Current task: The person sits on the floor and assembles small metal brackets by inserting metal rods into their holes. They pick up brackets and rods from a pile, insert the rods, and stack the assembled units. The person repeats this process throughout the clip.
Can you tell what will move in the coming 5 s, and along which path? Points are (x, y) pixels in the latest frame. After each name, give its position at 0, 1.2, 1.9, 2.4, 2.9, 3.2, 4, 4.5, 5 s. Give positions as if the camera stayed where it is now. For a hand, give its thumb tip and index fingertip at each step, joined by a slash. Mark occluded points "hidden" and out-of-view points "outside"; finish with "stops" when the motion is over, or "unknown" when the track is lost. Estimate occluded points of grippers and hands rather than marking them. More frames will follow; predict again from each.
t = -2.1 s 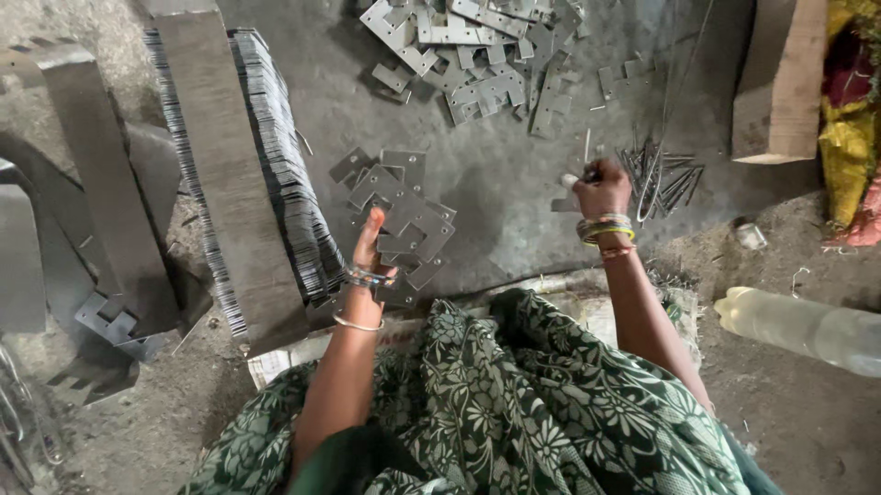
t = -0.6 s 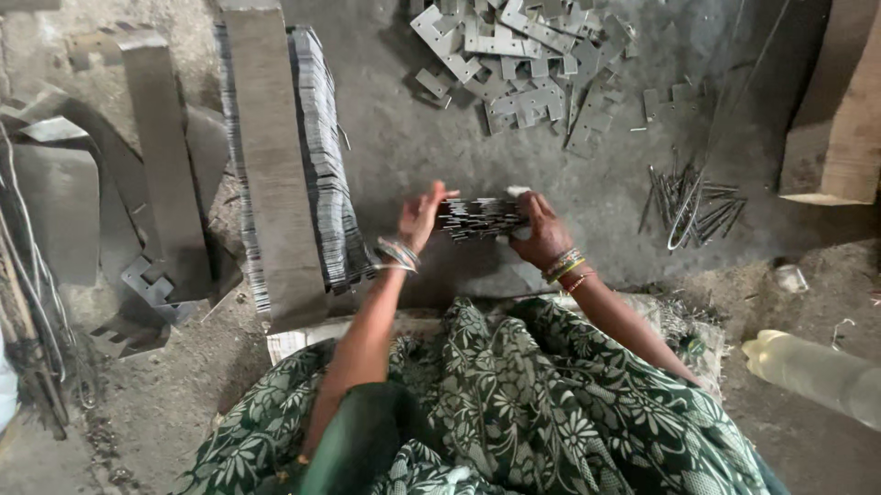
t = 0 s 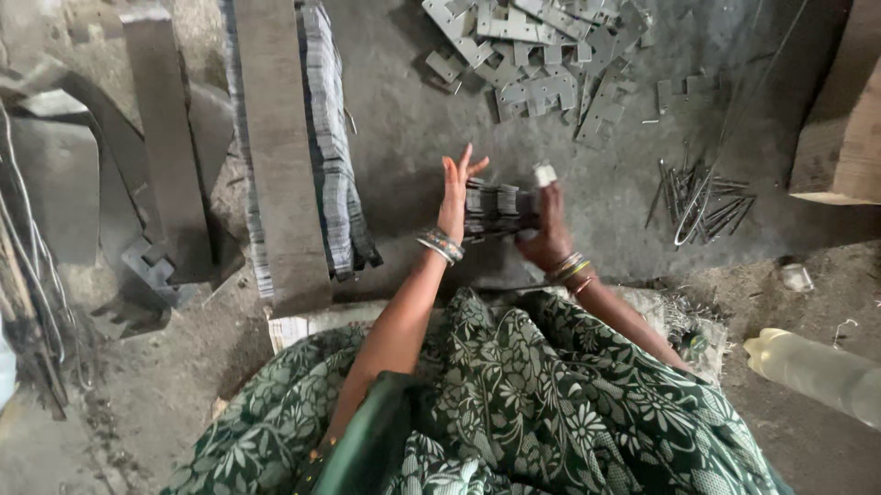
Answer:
stack of E-shaped metal plates: (500, 210) (507, 217) (503, 216) (489, 219) (489, 203) (488, 199) (282, 172) (248, 25) (260, 18)
pile of loose metal plates: (534, 58) (534, 58) (534, 58) (534, 58) (534, 58) (534, 58) (534, 58) (534, 58) (522, 40)
left hand: (449, 153)/(472, 130) (469, 182)/(482, 166) (487, 236)/(486, 188) (461, 240)/(481, 185) (340, 308)/(339, 301) (350, 314)/(348, 305) (354, 321)/(355, 319) (346, 327)/(349, 314) (370, 295)/(372, 275)
right hand: (509, 224)/(539, 167) (506, 233)/(540, 173) (541, 231)/(564, 170) (509, 217)/(496, 185) (509, 224)/(506, 181) (484, 194)/(477, 160) (327, 189)/(298, 128) (323, 75)/outside (566, 105)/(580, 68)

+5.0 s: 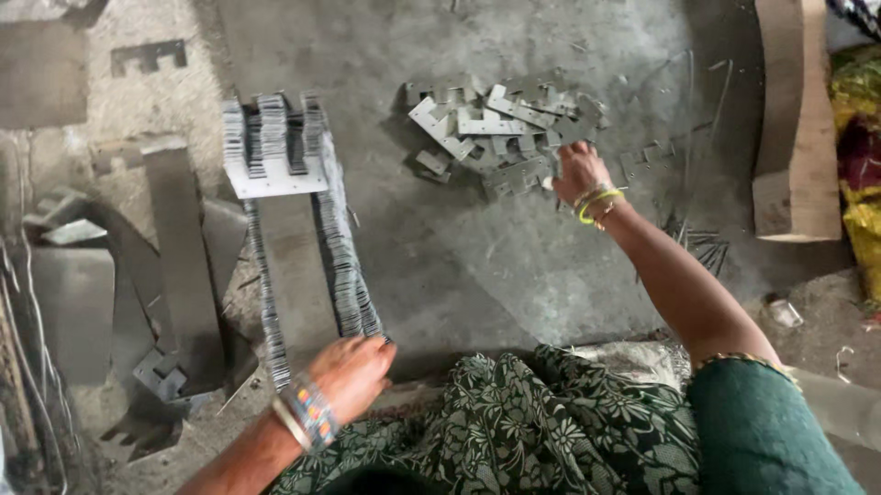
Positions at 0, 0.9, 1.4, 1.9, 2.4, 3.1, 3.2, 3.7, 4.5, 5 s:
small stack of E-shaped metal plates: hidden hidden hidden (469, 272) (457, 265) (453, 274) (450, 273) (447, 282) (446, 285) (435, 287)
pile of loose metal plates: (498, 135) (506, 129) (527, 172) (528, 156) stops
left hand: (385, 381)/(385, 360) (445, 182)/(443, 151) (453, 283)/(451, 280) (473, 291)/(455, 266) (461, 243)/(451, 238) (464, 255)/(455, 243) (462, 256)/(450, 244) (438, 247)/(442, 252) (434, 253)/(438, 253) (403, 256)/(427, 253)
right hand: (543, 179)/(551, 148) (541, 176)/(529, 144) (556, 240)/(550, 223) (560, 206)/(561, 184) (537, 238)/(539, 211) (508, 226)/(516, 200) (518, 209)/(523, 204) (486, 211)/(492, 188) (511, 229)/(515, 211) (487, 220)/(456, 205)

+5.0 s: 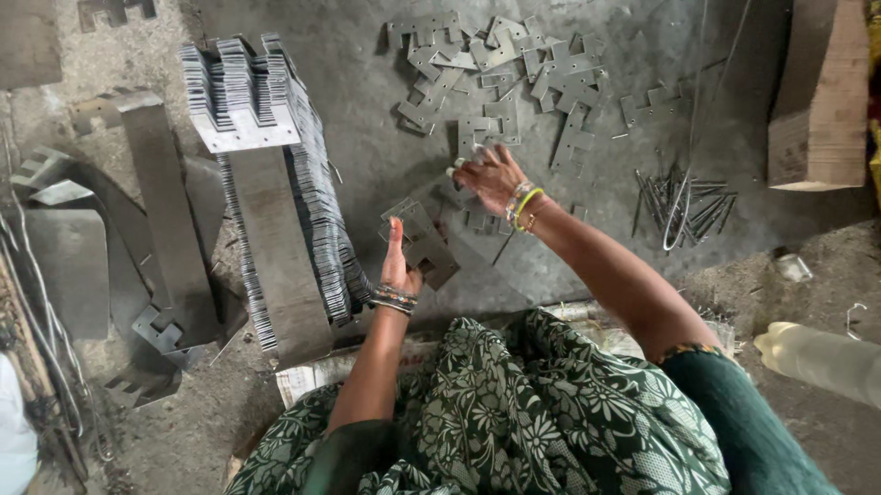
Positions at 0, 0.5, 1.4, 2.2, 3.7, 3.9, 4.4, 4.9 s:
small stack of E-shaped metal plates: (424, 245) (422, 249) (434, 253) (426, 251) (447, 256) (442, 257) (453, 243) (445, 223)
left hand: (390, 213)/(416, 210) (378, 218)/(429, 222) (395, 214)/(445, 221) (373, 215)/(431, 209) (440, 220)/(452, 218) (439, 223)/(450, 221) (418, 204)/(439, 189) (414, 201)/(440, 181)
right hand: (475, 174)/(442, 158) (477, 172)/(463, 167) (471, 208)/(481, 173) (486, 214)/(482, 192) (500, 192)/(517, 160) (491, 196)/(521, 163) (501, 227)/(492, 193) (504, 146)/(517, 125)

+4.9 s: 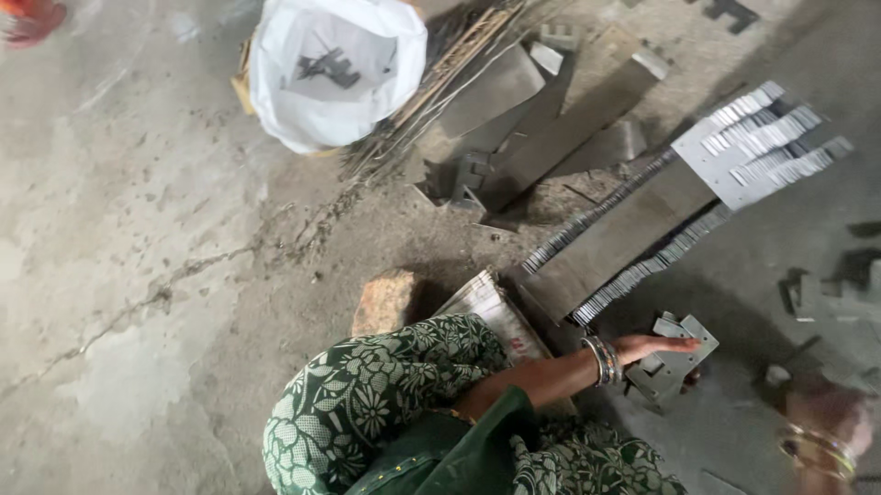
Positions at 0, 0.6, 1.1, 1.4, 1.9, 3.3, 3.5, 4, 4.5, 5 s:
small stack of E-shaped metal plates: (672, 360) (675, 363) (731, 436) (726, 417) (714, 409) (769, 300) (716, 219) (677, 217) (693, 177) (723, 157)
left hand: (682, 320)/(713, 336) (703, 372)/(696, 361) (736, 418)/(745, 413) (719, 356)/(737, 342) (707, 375)/(712, 356) (555, 319)/(572, 307) (556, 319)/(568, 309) (560, 325)/(559, 319) (540, 323)/(541, 322) (534, 318)/(533, 319)
right hand: (795, 390)/(832, 396) (723, 392)/(757, 380) (717, 414)/(744, 404) (708, 410)/(733, 399) (697, 396)/(722, 376) (757, 301)/(776, 299) (719, 253)/(757, 234) (686, 252)/(723, 212) (683, 208)/(692, 179) (698, 185)/(721, 148)

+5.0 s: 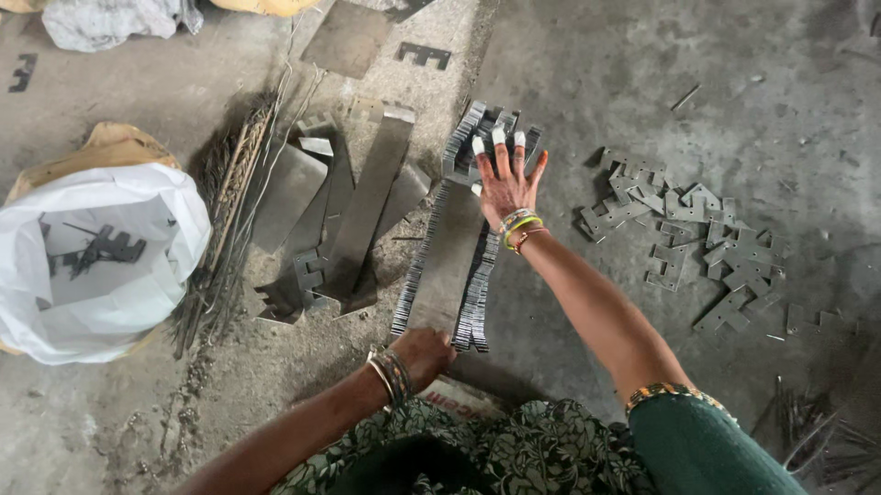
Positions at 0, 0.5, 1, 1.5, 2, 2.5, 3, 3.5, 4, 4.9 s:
long V-shaped bent wire: hidden hidden hidden hidden hidden (853, 341) (866, 378) (756, 375) (695, 264) (729, 222)
pile of loose metal plates: (684, 234) (684, 234) (684, 234) (684, 234) (684, 234) (684, 234) (684, 234) (684, 234) (659, 200) (682, 234)
left hand: (438, 361)/(438, 362) (429, 361)/(434, 361) (438, 368)/(437, 369) (426, 358)/(431, 356) (461, 353)/(481, 330) (437, 376)/(462, 361) (460, 389)/(488, 368) (471, 407)/(492, 384) (483, 419)/(502, 393) (489, 420)/(507, 393)
right hand: (486, 184)/(483, 152) (486, 185)/(537, 123) (489, 183)/(545, 127) (488, 201)/(526, 138) (733, 365)/(747, 358) (774, 411)/(799, 414) (787, 453)/(829, 453) outside/(750, 475) (684, 363)/(709, 337) (720, 327)/(732, 308)

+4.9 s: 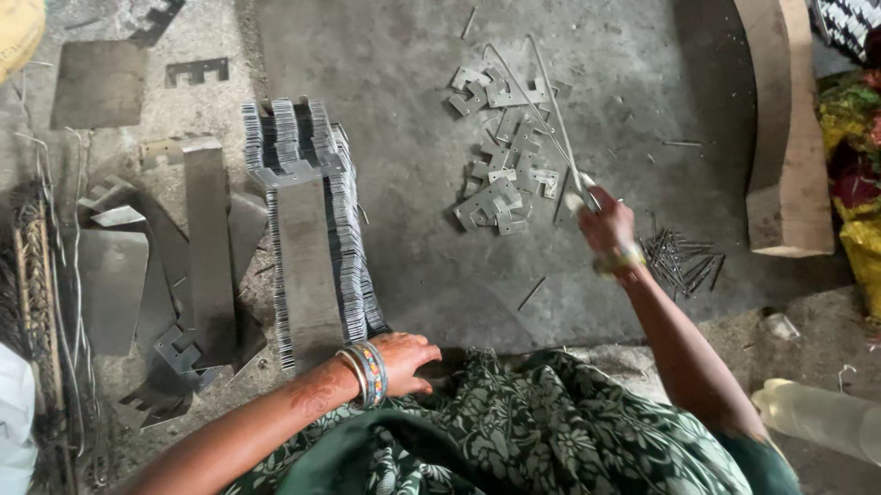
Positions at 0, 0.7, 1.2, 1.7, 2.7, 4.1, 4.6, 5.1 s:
handful of E-shaped metal plates: hidden hidden hidden (455, 209) (457, 263) (459, 272) (441, 277) (437, 279)
long V-shaped bent wire: (546, 121) (599, 170) (649, 217) (672, 215) stops
pile of loose metal plates: (507, 148) (511, 189) stops
left hand: (428, 392)/(436, 360) (428, 380)/(433, 349) (452, 277)/(441, 256) (459, 223)/(437, 196) (457, 225)/(450, 223) (439, 223)/(477, 236) (436, 234)/(443, 242) (421, 230)/(431, 240)
right hand: (579, 212)/(583, 192) (610, 257)/(622, 234) (649, 332)/(667, 304) (491, 257)/(478, 246) (516, 243)/(516, 214) (522, 241)/(513, 235) (491, 232)/(472, 215) (475, 255)/(457, 241)

